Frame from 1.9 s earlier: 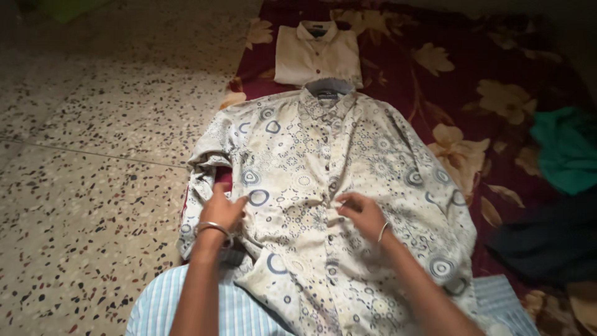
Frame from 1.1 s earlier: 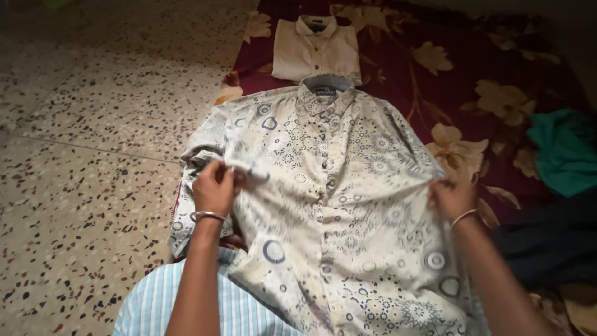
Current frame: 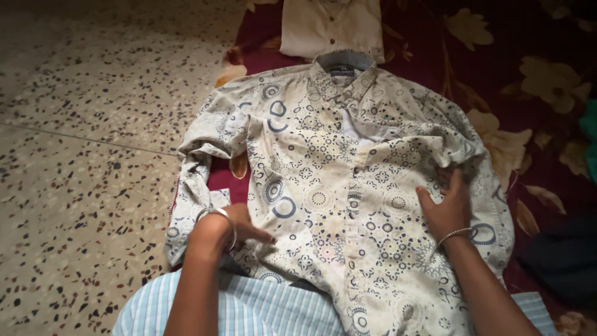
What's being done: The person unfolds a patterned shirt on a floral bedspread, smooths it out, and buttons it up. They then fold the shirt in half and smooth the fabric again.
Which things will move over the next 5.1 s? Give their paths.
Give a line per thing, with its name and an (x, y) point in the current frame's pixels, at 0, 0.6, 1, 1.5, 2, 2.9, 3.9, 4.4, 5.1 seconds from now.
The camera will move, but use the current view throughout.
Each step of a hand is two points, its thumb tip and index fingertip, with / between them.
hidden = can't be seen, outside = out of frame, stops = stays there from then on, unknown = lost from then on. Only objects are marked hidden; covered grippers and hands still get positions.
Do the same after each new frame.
white shirt with blue circle pattern: (353, 187) (354, 205) (357, 210) (377, 237) (370, 226) (362, 210) (355, 184) stops
left hand: (269, 240)/(242, 241) (246, 229)/(243, 225) (245, 250)/(235, 228) (230, 288)/(217, 247) (230, 272)/(221, 256) (316, 291)/(307, 252) (336, 217)/(335, 191) (346, 198)/(345, 183) (347, 190)/(348, 187)
right hand: (419, 189)/(452, 167) (483, 241)/(490, 236) (481, 277)/(486, 281) (561, 262)/(540, 254) (509, 279)/(544, 230) (417, 272)/(433, 217) (360, 188)/(359, 175) (356, 187)/(357, 179) (359, 192)/(358, 190)

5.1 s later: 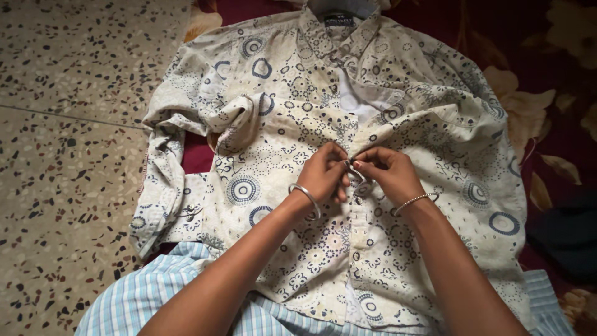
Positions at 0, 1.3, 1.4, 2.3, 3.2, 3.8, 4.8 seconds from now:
white shirt with blue circle pattern: (353, 157) (353, 156) (351, 155) (351, 175) (355, 161) stops
left hand: (345, 163)/(345, 160) (346, 165)/(346, 161) (346, 163)/(347, 159) (339, 236)/(337, 221) (355, 208)/(353, 197) (353, 207)/(352, 202) (354, 210)/(355, 207)
right hand: (357, 165)/(357, 163) (360, 169)/(356, 159) (359, 171)/(355, 159) (363, 184)/(359, 167) (359, 205)/(365, 203) (361, 209)/(366, 209) (362, 209)/(367, 210)

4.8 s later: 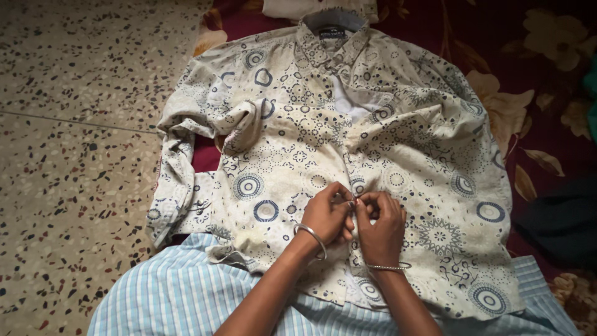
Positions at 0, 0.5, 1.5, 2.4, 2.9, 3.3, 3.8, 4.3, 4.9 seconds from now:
white shirt with blue circle pattern: (349, 157) (350, 156) (349, 162) (349, 163) (353, 158) (362, 163) (377, 192) (379, 180) (366, 158)
left hand: (350, 204)/(351, 201) (346, 202)/(350, 198) (351, 242)/(347, 246) (349, 242)/(350, 243) (355, 211)/(354, 216) (391, 207)/(365, 205) (443, 195)/(423, 185) (416, 161)/(408, 152) (373, 137)/(370, 124)
right hand: (358, 203)/(363, 204) (358, 207)/(361, 207) (369, 223)/(366, 218) (357, 243)/(361, 243) (375, 230)/(379, 228) (390, 212)/(392, 212) (448, 188)/(446, 179) (419, 157)/(420, 150) (437, 146)/(388, 99)

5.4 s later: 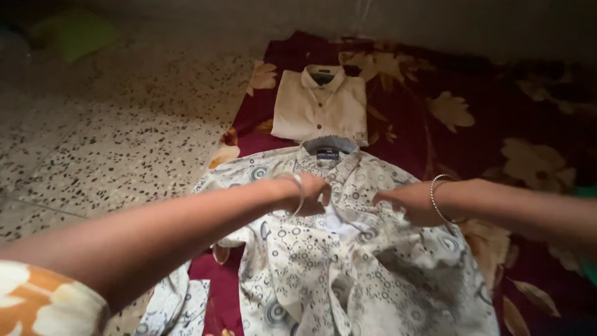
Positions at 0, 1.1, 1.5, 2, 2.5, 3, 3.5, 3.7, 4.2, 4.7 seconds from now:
white shirt with blue circle pattern: (340, 257) (327, 253) (327, 276) (332, 292) (331, 290) (313, 287) (327, 286) (323, 298) (316, 323) (311, 327)
left hand: (319, 212)/(324, 203) (253, 196)/(249, 181) (256, 202)/(257, 184) (255, 238)/(247, 221) (242, 204)/(251, 183) (250, 182)/(245, 159) (241, 187)/(237, 157) (229, 243)/(225, 209) (196, 286)/(196, 250) (191, 285)/(191, 246)
right hand: (415, 213)/(375, 201) (385, 192)/(399, 182) (407, 231)/(415, 222) (408, 271)/(409, 247) (370, 319)/(389, 312) (363, 312)/(383, 308) (369, 305)/(385, 281) (386, 318)/(389, 289) outside/(384, 317) outside/(378, 316)

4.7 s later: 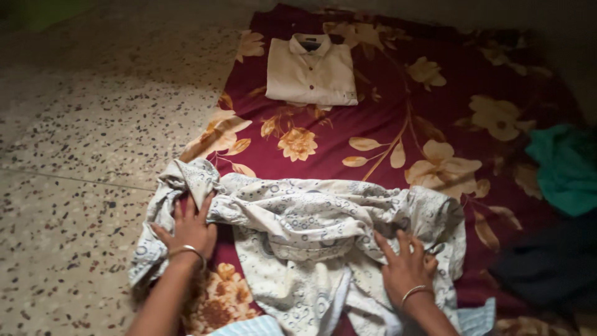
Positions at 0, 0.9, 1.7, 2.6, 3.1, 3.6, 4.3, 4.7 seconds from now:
white shirt with blue circle pattern: (322, 250) (317, 240) (411, 241) (485, 294) (381, 269) (351, 214) (353, 209) (345, 218)
left hand: (213, 227)/(209, 194) (210, 201)/(207, 182) (342, 41)/(328, 47) (311, 182)/(299, 201) (277, 187)/(258, 156) (263, 180)/(238, 146) (302, 279)/(287, 252) (293, 282)/(284, 258)
right hand: (388, 268)/(377, 232) (443, 216)/(439, 204) outside/(589, 115) outside (546, 187)/(524, 166) (466, 169)/(458, 162) (439, 271)/(443, 252) (458, 269)/(482, 257)

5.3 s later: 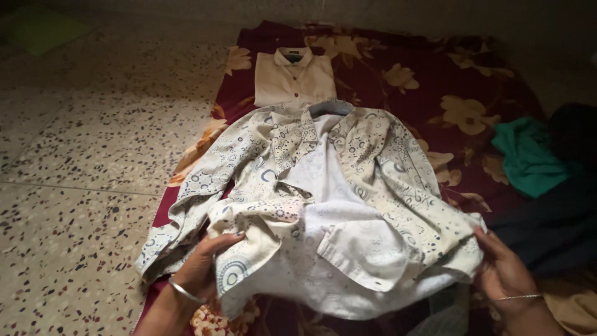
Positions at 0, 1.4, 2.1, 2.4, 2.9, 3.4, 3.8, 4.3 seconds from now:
white shirt with blue circle pattern: (331, 205) (333, 217) (329, 218) (326, 219) (326, 214) stops
left hand: (237, 236)/(251, 227) (291, 271)/(294, 241) (288, 286)/(294, 257) (318, 258)/(308, 230) (320, 269)/(310, 240) stops
right hand: (476, 232)/(464, 222) (524, 202)/(541, 196) (415, 240)/(436, 226) (423, 243)/(441, 229) (458, 254)/(464, 236) (459, 245)/(457, 231) (511, 239)/(537, 215) (524, 288)/(530, 280)

